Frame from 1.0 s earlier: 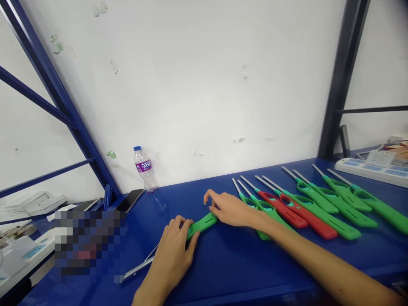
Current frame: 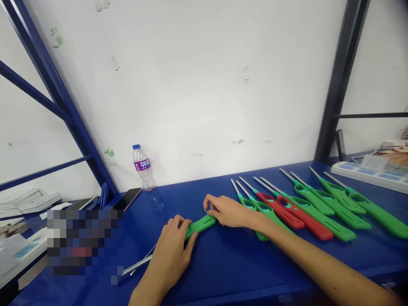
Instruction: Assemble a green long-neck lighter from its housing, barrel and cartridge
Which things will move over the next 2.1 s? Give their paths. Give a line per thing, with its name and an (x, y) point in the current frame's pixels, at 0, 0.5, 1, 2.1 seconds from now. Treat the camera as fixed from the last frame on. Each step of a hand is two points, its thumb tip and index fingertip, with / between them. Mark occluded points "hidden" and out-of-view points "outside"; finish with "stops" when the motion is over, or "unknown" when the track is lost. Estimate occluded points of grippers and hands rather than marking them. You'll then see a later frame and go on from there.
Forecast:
thin small screwdriver: (149, 254) (149, 254) (166, 228) (238, 190)
left hand: (195, 230)/(195, 228) (180, 223)/(186, 216) (164, 225)/(167, 227) (197, 232)/(206, 221)
right hand: (210, 212)/(206, 211) (209, 213)/(209, 217) (205, 205)/(210, 216) (210, 179)/(208, 185)

